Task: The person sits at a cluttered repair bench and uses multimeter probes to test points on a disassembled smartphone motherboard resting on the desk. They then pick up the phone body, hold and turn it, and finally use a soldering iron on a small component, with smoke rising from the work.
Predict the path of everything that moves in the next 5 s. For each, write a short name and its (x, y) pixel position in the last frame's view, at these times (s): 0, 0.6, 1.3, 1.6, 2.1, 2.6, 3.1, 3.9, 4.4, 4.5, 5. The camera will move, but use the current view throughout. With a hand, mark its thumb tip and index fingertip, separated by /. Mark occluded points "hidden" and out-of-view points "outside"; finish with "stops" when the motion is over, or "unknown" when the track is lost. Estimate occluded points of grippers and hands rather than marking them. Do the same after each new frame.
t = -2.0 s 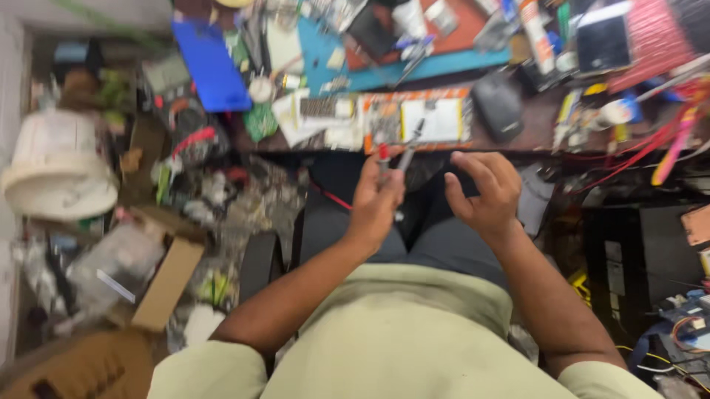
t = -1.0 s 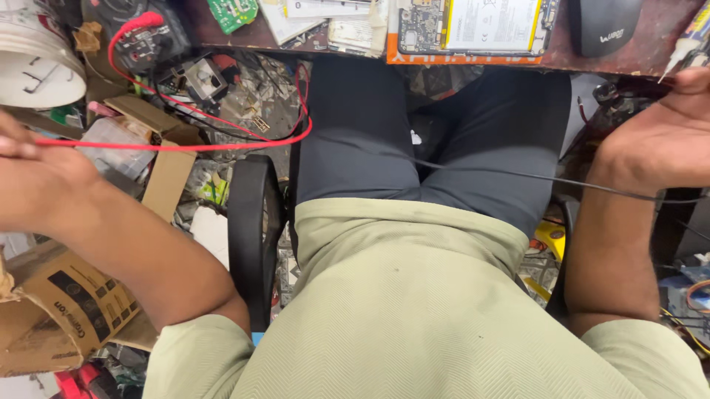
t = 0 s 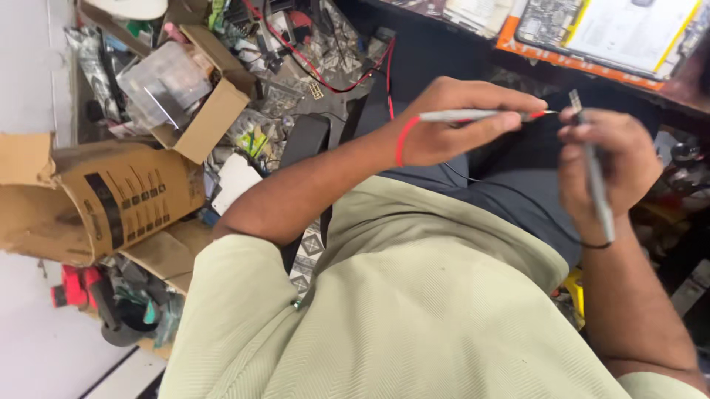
grey multimeter probe with red lead: (472, 115) (444, 111) (430, 14) (460, 9) (464, 6) (471, 0) outside outside outside outside outside
grey multimeter probe with black lead: (593, 177) (550, 165) (644, 110) (589, 84) (584, 78) (610, 64) (596, 59) (591, 56) (586, 61) (590, 61) (597, 60)
left hand: (507, 120)/(531, 108) (487, 110)/(511, 104) (507, 6)/(492, 19) outside outside outside outside outside outside outside outside
right hand: (569, 136)/(581, 128) (525, 127)/(532, 122) (619, 52)/(627, 41) (567, 34)/(588, 26) (560, 36)/(575, 25) (563, 17)/(582, 7) (548, 9)/(571, 12) (548, 3)/(566, 2) (550, 8)/(564, 10) (551, 8)/(566, 9) (556, 10)/(572, 4)

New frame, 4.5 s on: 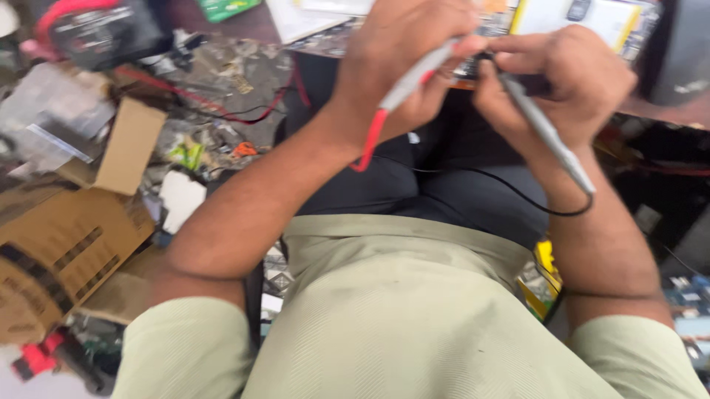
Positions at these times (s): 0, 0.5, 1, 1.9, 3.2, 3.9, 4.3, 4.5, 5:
grey multimeter probe with black lead: (544, 129) (550, 124) (543, 127) (547, 128) (546, 133) (570, 123) stops
right hand: (496, 64)/(513, 71) (501, 63)/(518, 61) (497, 63)/(514, 69) (498, 61)/(514, 66) (496, 60)/(520, 70) (511, 56)/(535, 61) (512, 56)/(532, 60) (513, 56)/(529, 61) (517, 63)/(534, 67)

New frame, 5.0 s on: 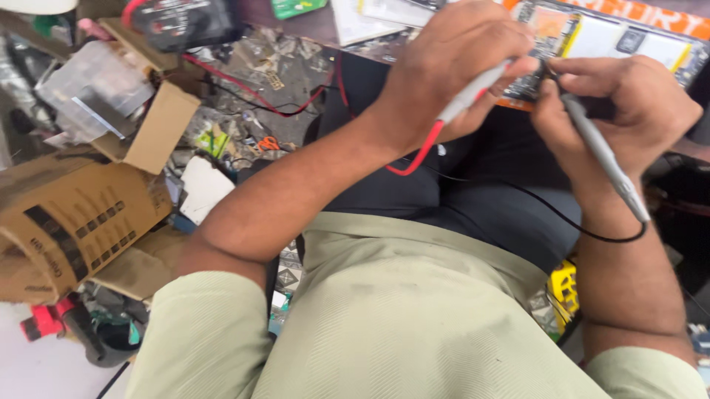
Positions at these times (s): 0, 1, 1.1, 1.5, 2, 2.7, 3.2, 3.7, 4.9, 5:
grey multimeter probe with red lead: (475, 91) (457, 99) (457, 100) (454, 102) (460, 100) (454, 103) (453, 105) (439, 111) (470, 104) (474, 102)
grey multimeter probe with black lead: (600, 153) (590, 159) (595, 157) (582, 123) (540, 110) (525, 110) (560, 134) (593, 168) (590, 164) (591, 161)
left hand: (527, 68)/(516, 49) (515, 73)/(510, 56) (514, 74)/(510, 58) (511, 82)/(500, 66) (503, 89)/(491, 70) (503, 93)/(488, 73) (501, 93)/(487, 78) (499, 93)/(490, 77) (515, 85)/(506, 66) (521, 82)/(513, 56)
right hand: (555, 90)/(572, 95) (543, 86)/(569, 96) (546, 83)/(574, 89) (558, 53)/(578, 57) (530, 77)/(553, 44) (554, 70)/(545, 67) (562, 92)/(598, 83) (551, 107)/(571, 92) (549, 98)/(566, 105) (550, 98)/(570, 106)

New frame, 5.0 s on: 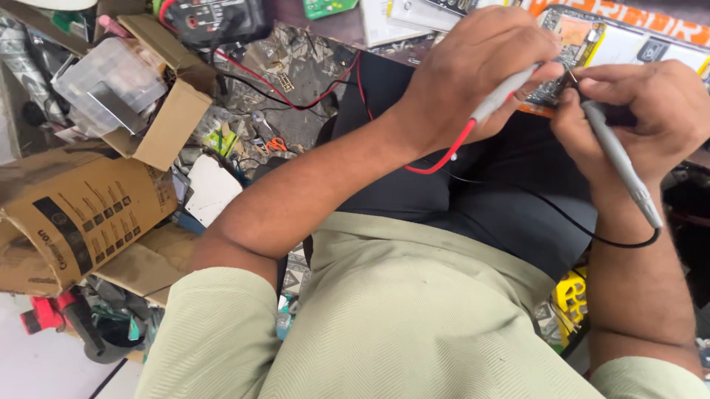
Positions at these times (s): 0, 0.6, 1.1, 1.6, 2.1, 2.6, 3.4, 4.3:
grey multimeter probe with red lead: (504, 93) (499, 93) (482, 101) (484, 100) (502, 92) (493, 94) (481, 99) (498, 94)
grey multimeter probe with black lead: (618, 158) (613, 161) (607, 166) (603, 167) (606, 161) (601, 167) (588, 165) (588, 163)
left hand: (554, 73)/(548, 45) (550, 76)/(543, 56) (545, 83)/(539, 62) (545, 81)/(537, 63) (550, 74)/(545, 47) (539, 79)/(530, 63) (543, 76)/(536, 58) (546, 76)/(538, 59)
right hand: (576, 94)/(597, 102) (580, 100)/(594, 104) (574, 99)/(587, 108) (574, 101)/(585, 110) (570, 97)/(590, 109) (571, 103)/(587, 108) (554, 97)/(569, 104) (562, 103)/(573, 107)

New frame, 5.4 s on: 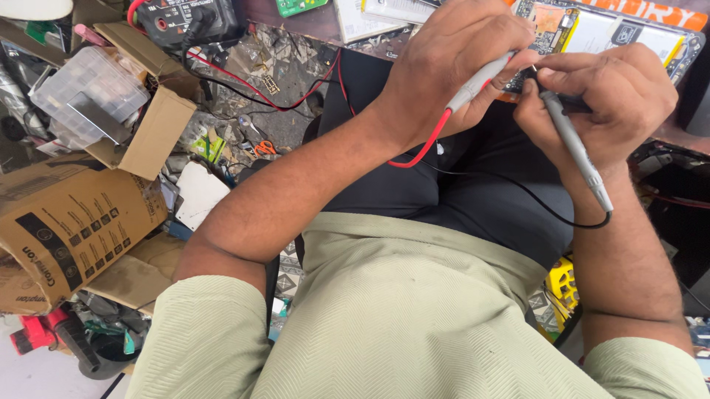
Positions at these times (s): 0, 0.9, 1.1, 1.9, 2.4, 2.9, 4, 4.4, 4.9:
grey multimeter probe with black lead: (575, 146) (580, 147) (581, 148) (583, 150) (582, 146) (580, 147) (590, 152) (589, 151) (596, 146)
right hand: (544, 89)/(556, 89) (542, 83)/(558, 90) (541, 85)/(560, 92) (542, 84)/(557, 93) (546, 88)/(559, 89) (545, 85)/(561, 90) (557, 82)/(571, 92) (553, 85)/(570, 93) (558, 89)/(570, 93)

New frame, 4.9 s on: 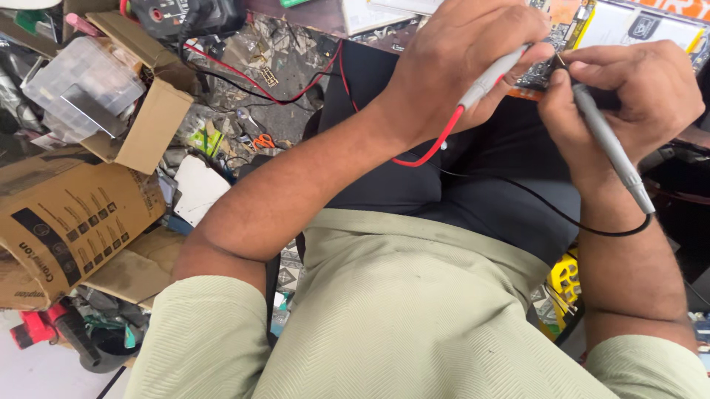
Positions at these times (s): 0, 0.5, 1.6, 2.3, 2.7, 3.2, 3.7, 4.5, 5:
grey multimeter probe with red lead: (493, 76) (491, 77) (479, 84) (488, 79) (479, 86) (467, 92) (467, 92) (471, 92) (475, 91)
grey multimeter probe with black lead: (610, 144) (611, 144) (601, 148) (602, 146) (598, 150) (591, 152) (593, 151) (584, 153) (600, 151)
left hand: (549, 54)/(534, 41) (546, 55)/(532, 38) (533, 57)/(536, 37) (544, 56)/(534, 36) (536, 58)/(534, 40) (530, 61)/(528, 44) (527, 58)/(527, 42) (535, 63)/(527, 46) (529, 60)/(532, 43)
right hand: (572, 85)/(584, 88) (574, 84)/(588, 88) (565, 77)/(581, 86) (568, 84)/(585, 91) (567, 80)/(579, 86) (562, 78)/(575, 89) (551, 81)/(567, 90) (547, 84)/(561, 92) (552, 86)/(566, 89)

